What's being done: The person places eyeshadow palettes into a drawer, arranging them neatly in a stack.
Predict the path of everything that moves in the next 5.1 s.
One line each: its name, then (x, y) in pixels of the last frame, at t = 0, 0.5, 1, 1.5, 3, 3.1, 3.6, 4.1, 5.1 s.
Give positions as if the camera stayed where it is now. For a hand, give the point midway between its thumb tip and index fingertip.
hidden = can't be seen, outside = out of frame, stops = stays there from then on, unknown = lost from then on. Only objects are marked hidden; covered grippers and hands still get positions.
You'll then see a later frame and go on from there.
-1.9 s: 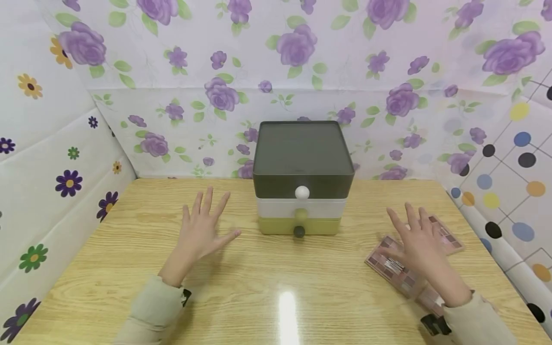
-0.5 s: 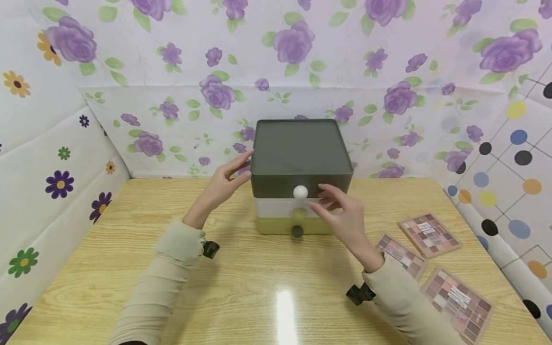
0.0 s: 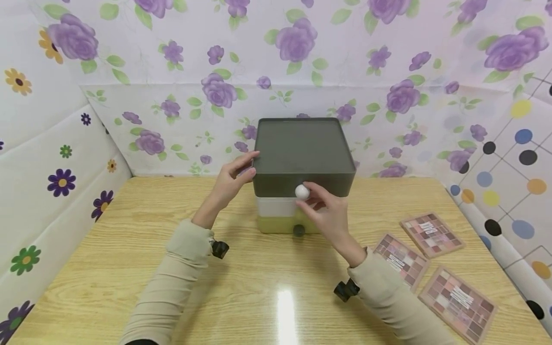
dark green drawer with white knob: (304, 184) (303, 186) (305, 190) (305, 193) (307, 207) (307, 207) (308, 211) (308, 216) (309, 219)
right hand: (297, 194) (297, 195) (298, 202) (298, 208) (301, 235) (301, 236) (301, 244) (302, 254) (330, 265)

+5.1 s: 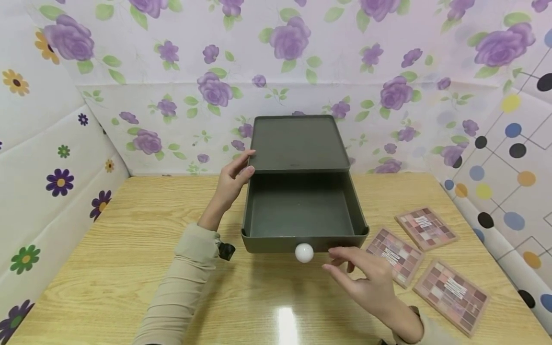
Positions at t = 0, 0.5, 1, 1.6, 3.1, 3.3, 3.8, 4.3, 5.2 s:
pink eyeshadow palette: (392, 258) (392, 258) (392, 258) (392, 258) (393, 248) (395, 245) (401, 236) (404, 224) (394, 206)
right hand: (324, 258) (356, 257) (375, 248) (391, 250) (401, 255) (404, 251) (410, 242) (417, 232) (409, 217)

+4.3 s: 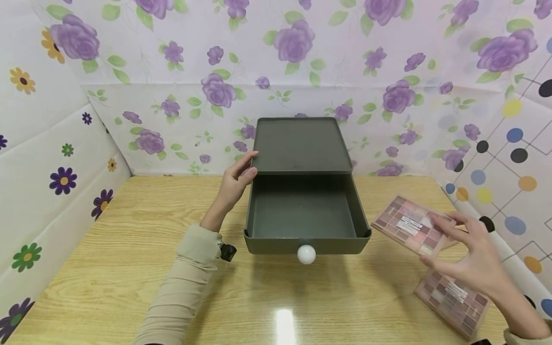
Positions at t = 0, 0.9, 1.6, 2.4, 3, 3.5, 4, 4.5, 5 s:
pink eyeshadow palette: (409, 226) (401, 209) (364, 201) (323, 200) (298, 202) (283, 211) (281, 217) (281, 221) (281, 222)
right hand: (419, 234) (412, 220) (377, 211) (337, 206) (311, 207) (295, 212) (296, 217) (301, 213) (328, 207)

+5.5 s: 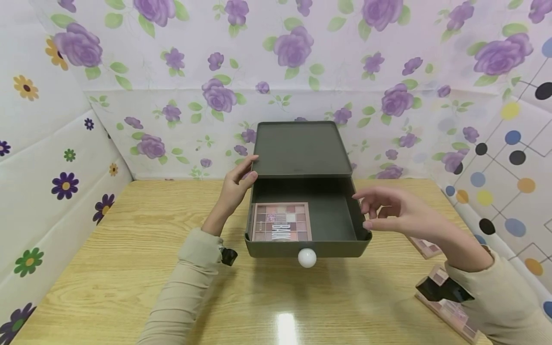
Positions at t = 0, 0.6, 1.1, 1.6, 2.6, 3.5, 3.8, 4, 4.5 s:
pink eyeshadow palette: (428, 244) (428, 244) (428, 244) (428, 244) (427, 235) (428, 226) (429, 223) (430, 219) (433, 211)
right hand: (354, 209) (378, 208) (397, 217) (412, 226) (420, 235) (427, 229) (429, 227) (431, 223) (434, 214)

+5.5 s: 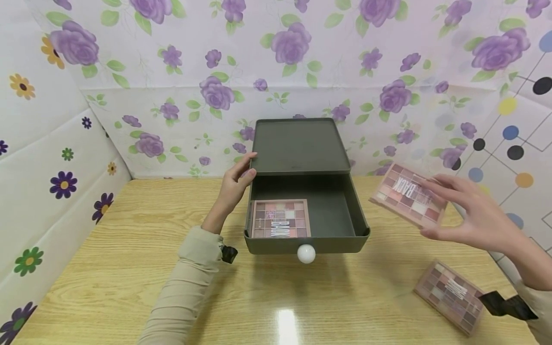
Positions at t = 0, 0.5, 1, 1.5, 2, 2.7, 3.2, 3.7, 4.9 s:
pink eyeshadow palette: (410, 196) (387, 192) (359, 193) (331, 196) (306, 203) (283, 207) (279, 212) stops
right hand: (412, 206) (392, 203) (366, 204) (339, 204) (316, 208) (292, 213) (288, 215) (287, 215) (344, 218)

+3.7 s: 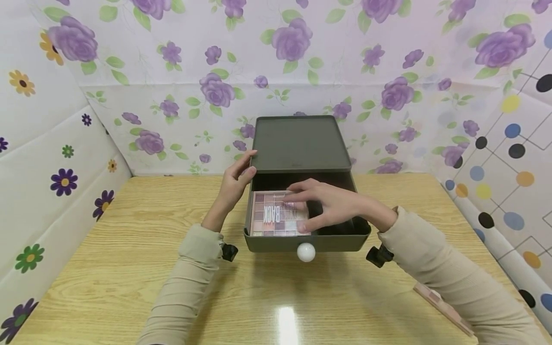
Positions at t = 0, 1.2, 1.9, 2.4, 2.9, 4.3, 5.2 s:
pink eyeshadow palette: (442, 306) (442, 306) (442, 306) (442, 306) (442, 306) (453, 292) (448, 273)
right hand: (287, 214) (344, 217) (382, 238) (409, 259) (433, 274) (445, 288) (436, 267)

